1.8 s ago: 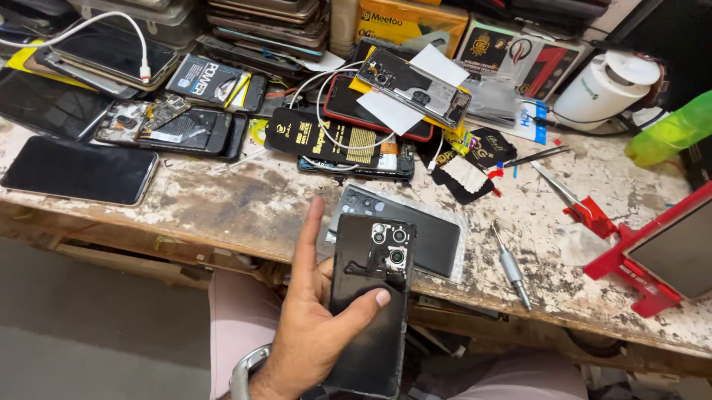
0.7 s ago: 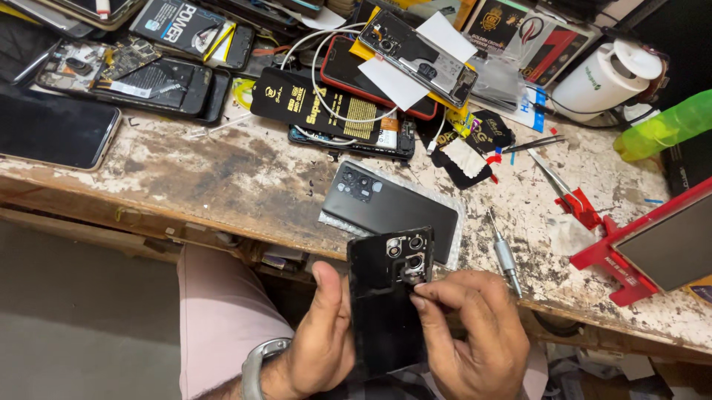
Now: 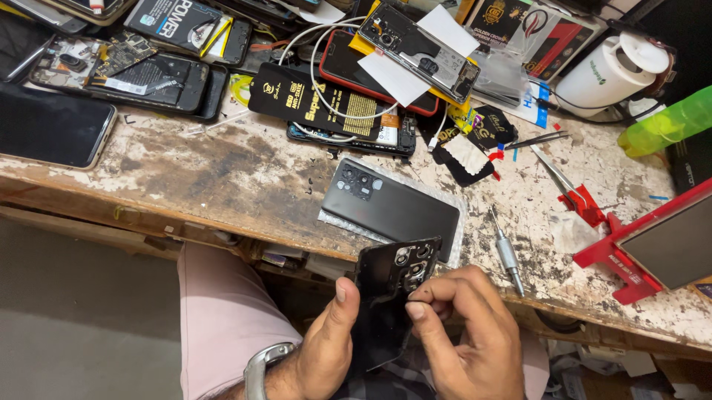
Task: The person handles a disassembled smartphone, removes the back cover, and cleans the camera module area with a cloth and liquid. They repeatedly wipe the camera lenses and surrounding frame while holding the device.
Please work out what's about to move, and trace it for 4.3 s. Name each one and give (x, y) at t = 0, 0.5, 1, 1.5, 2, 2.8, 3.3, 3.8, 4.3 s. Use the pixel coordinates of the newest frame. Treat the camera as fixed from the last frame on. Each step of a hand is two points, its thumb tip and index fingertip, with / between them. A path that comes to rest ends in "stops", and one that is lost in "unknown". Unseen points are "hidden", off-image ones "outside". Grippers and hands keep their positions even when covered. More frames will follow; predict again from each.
black smartphone with exposed cameras: (390, 303) (387, 307) (369, 292) (374, 293) (369, 298) (356, 305) (356, 310) (354, 311) (351, 303)
left hand: (346, 280)/(406, 272) (346, 281)/(401, 269) (321, 270)/(386, 256) (332, 276)/(386, 262) (329, 295)/(371, 273) (313, 284)/(372, 270) (311, 282)/(367, 272) (309, 277)/(371, 274) (302, 259)/(366, 258)
right hand: (414, 304)/(419, 301) (408, 311)/(415, 310) (395, 302)/(407, 278) (407, 292)/(412, 287) (399, 299)/(403, 298) (380, 305)/(383, 296) (379, 313)/(379, 304) (377, 316)/(375, 303) (370, 308)/(375, 292)

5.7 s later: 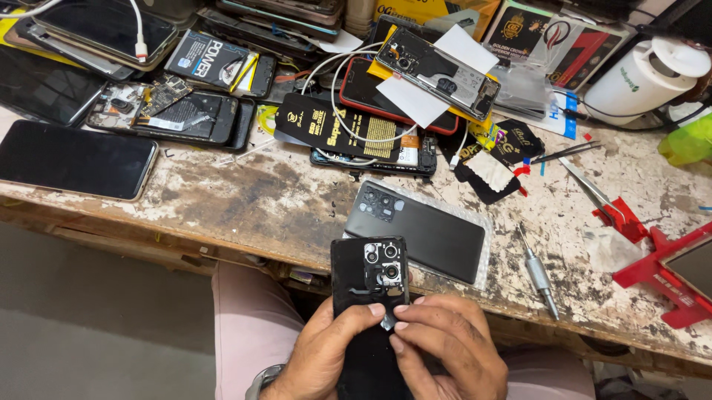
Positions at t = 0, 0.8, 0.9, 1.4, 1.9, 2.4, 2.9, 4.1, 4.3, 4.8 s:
black smartphone with exposed cameras: (370, 322) (350, 319) (347, 320) (343, 319) (342, 317) (341, 316) (345, 319) (328, 312) (317, 292) (321, 290)
light blue Vivo back cover with black inside: (416, 231) (416, 231) (416, 231) (416, 231) (416, 231) (416, 231) (416, 231) (446, 204) (540, 212) (535, 225)
left hand: (371, 310)/(383, 299) (352, 313)/(371, 288) (350, 314)/(371, 287) (347, 315)/(367, 285) (348, 308)/(367, 286) (346, 306)/(367, 284) (348, 312)/(368, 286) (333, 312)/(357, 280) (351, 300)/(369, 277) unknown
right hand: (390, 331)/(402, 325) (371, 328)/(382, 324) (367, 328)/(378, 325) (362, 325)/(371, 321) (362, 322)/(368, 314) (361, 320)/(367, 315) (362, 322)/(370, 317) (452, 251)/(469, 184) (613, 232)/(514, 184) (609, 246)/(520, 194)

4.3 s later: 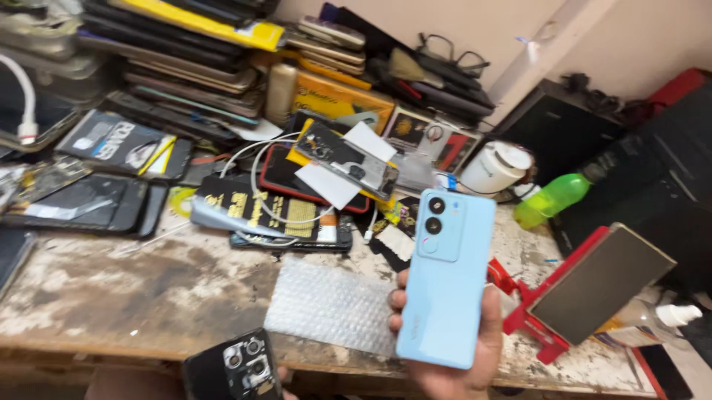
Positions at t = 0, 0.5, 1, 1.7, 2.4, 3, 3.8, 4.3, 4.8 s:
black smartphone with exposed cameras: (239, 380) (245, 377) (252, 374) outside hidden hidden outside outside outside
light blue Vivo back cover with black inside: (447, 278) (444, 289) (447, 291) (453, 281) (457, 290) (450, 291) (365, 300) (359, 300) (357, 299)
right hand: (499, 293)/(425, 254) (498, 304)/(430, 262) (503, 306)/(424, 271) (488, 310)/(426, 264) (485, 339)/(430, 259) (502, 315)/(422, 272) (363, 342)/(390, 269) (361, 344)/(382, 275) (357, 344)/(377, 275)

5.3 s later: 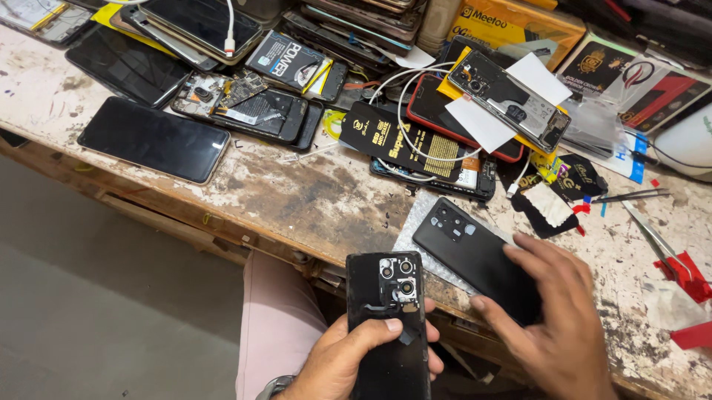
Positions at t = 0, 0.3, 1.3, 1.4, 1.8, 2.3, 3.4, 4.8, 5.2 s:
black smartphone with exposed cameras: (387, 333) (395, 330) (409, 330) (407, 332) (403, 331) (406, 330) (371, 303) (347, 286) (347, 290)
left hand: (394, 322)/(425, 302) (401, 323)/(423, 300) (398, 326)/(431, 302) (398, 327)/(429, 303) (377, 314)/(415, 301) (415, 331)/(441, 321) (383, 319)/(410, 294) (382, 304)/(403, 286) (382, 301)/(402, 280)
right hand: (480, 302)/(514, 254) (430, 345)/(444, 317) (429, 335)/(437, 331) (429, 338)/(434, 335) (427, 337)/(433, 335) (436, 361)/(444, 343) (622, 275)/(619, 263) (561, 217)/(590, 221) (527, 229)/(572, 216)

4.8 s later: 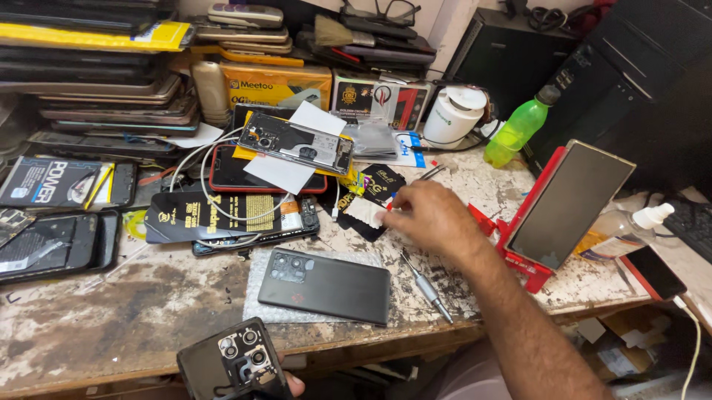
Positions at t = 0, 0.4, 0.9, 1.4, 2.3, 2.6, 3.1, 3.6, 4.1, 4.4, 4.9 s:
black smartphone with exposed cameras: (239, 373) (241, 377) (236, 377) (235, 375) (243, 376) (242, 378) (269, 389) (242, 328) (247, 323) (237, 320) (268, 324)
black card with gold OG print: (377, 183) (377, 183) (377, 183) (377, 183) (388, 184) (392, 175) (440, 116) (559, 154) (672, 190) (680, 212) (684, 226)
left hand: (281, 370)/(298, 339) (279, 367)/(294, 335) (276, 368)/(292, 334) (283, 373)/(301, 340) (289, 370)/(305, 336) (290, 372)/(307, 338) outside/(289, 346) (260, 337)/(271, 288) (261, 330)/(262, 287) (248, 327)/(254, 293) (295, 309)/(313, 286)
right hand: (380, 219)/(402, 212) (364, 239)/(391, 214) (378, 203)/(389, 189) (387, 180)/(383, 162) (393, 203)/(388, 168) (395, 188)/(398, 156) (443, 88)/(454, 83) (709, 89)/outside (657, 200)/(650, 187) (659, 201)/(648, 191) (648, 208)/(643, 200)

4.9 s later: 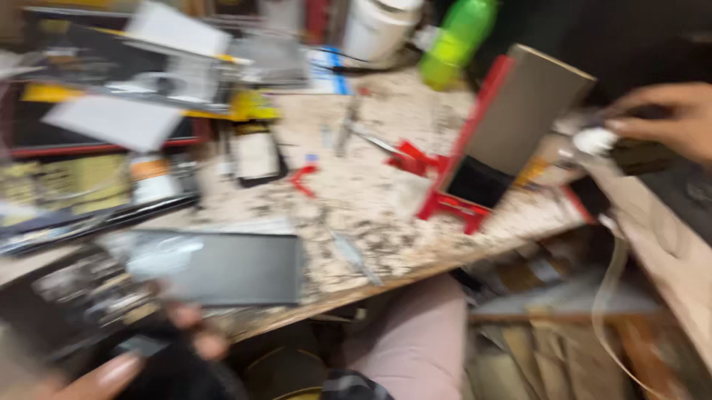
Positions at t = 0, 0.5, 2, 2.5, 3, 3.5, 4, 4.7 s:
black smartphone with exposed cameras: (117, 339) (201, 377) (228, 392) (231, 386) (228, 392) (238, 396) (238, 398) outside
black card with gold OG print: (636, 144) (395, 270) (318, 366) (311, 356) (312, 364) (314, 373) (305, 376) (305, 375)
left hand: (157, 311)/(194, 268) (205, 385)/(245, 335) (229, 382)/(265, 359) (232, 381)/(254, 348) (122, 371)/(264, 333) (164, 358)/(275, 355) (165, 358)/(277, 361) (172, 359)/(279, 365)
right hand: (602, 125)/(598, 114) (379, 256)/(382, 224) (280, 356)/(288, 333) (283, 355)/(295, 339) (287, 348)/(293, 346) (288, 352)/(293, 348) (275, 360)/(283, 347) (270, 364)/(283, 345)

